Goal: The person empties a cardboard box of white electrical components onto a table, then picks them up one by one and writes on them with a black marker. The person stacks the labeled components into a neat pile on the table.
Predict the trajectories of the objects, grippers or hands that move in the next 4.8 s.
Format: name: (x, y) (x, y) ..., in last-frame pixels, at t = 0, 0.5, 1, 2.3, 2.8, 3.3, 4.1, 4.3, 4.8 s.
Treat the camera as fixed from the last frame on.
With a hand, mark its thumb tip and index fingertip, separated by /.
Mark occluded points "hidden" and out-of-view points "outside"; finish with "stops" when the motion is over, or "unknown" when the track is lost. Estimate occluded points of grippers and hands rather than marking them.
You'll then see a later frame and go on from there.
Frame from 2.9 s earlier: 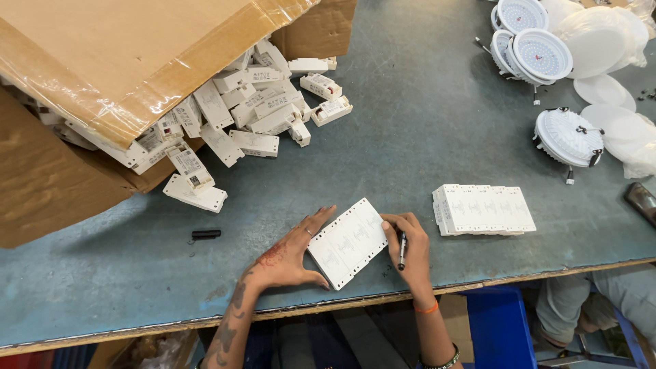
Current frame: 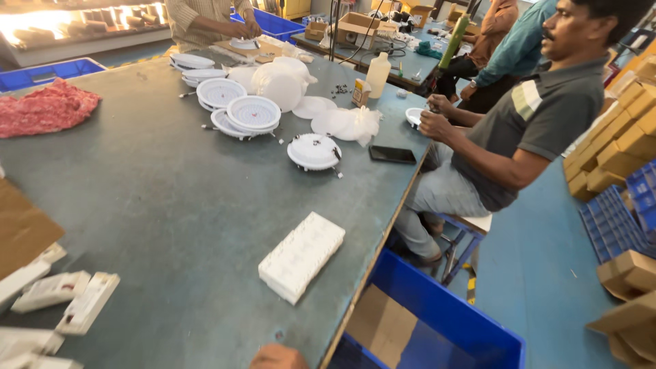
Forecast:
white rectangular component: hidden hidden hidden outside outside outside (211, 352) stops
black marker: hidden hidden outside hidden hidden hidden (250, 335) (247, 339) (247, 331)

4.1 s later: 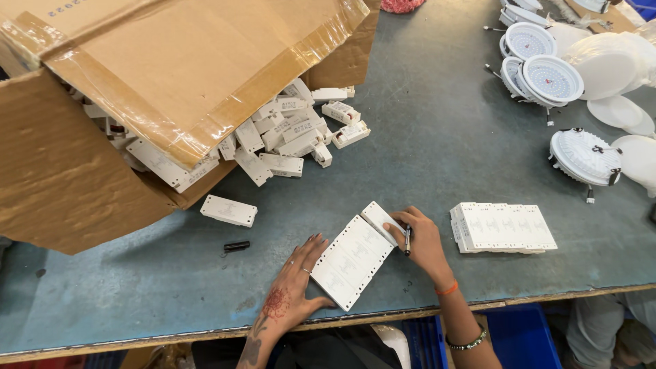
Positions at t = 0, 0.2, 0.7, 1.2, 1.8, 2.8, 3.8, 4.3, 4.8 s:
row of white rectangular components: (350, 262) (350, 262) (362, 267) (362, 265) (364, 256) stops
black marker: (407, 239) (402, 239) (408, 234) (426, 267) (399, 291) (400, 293) (399, 288) stops
left hand: (337, 307)/(327, 237) (340, 307)/(329, 238) (357, 312)/(343, 248) (357, 310)/(343, 245) (360, 305)/(359, 266) stops
right hand: (385, 225)/(388, 216) (380, 224)/(384, 215) (381, 224)/(382, 213) (394, 246)/(383, 248) (363, 294)/(365, 291) (363, 294)/(368, 292) (364, 289)/(370, 288) stops

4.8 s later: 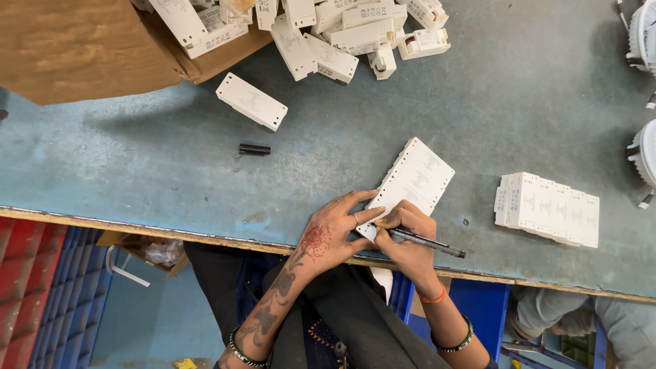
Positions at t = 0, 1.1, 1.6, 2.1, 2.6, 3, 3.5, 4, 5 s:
black marker: (420, 241) (428, 222) (427, 223) (427, 221) (427, 220) (427, 219) (443, 213) (434, 204) (434, 204)
left hand: (374, 246)/(385, 209) (375, 252)/(379, 196) (375, 252)/(380, 197) (375, 251)/(380, 196) (376, 251)/(381, 197) (376, 251)/(381, 196) (372, 229)/(377, 190) (382, 187)/(378, 186) (381, 187)/(379, 187)
right hand: (381, 227)/(386, 228) (390, 213)/(394, 213) (389, 213)/(394, 214) (391, 211)/(394, 211) (391, 209)/(394, 209) (393, 206)/(395, 207) (403, 203)/(406, 204) (397, 195)/(402, 197) (398, 195)/(402, 198)

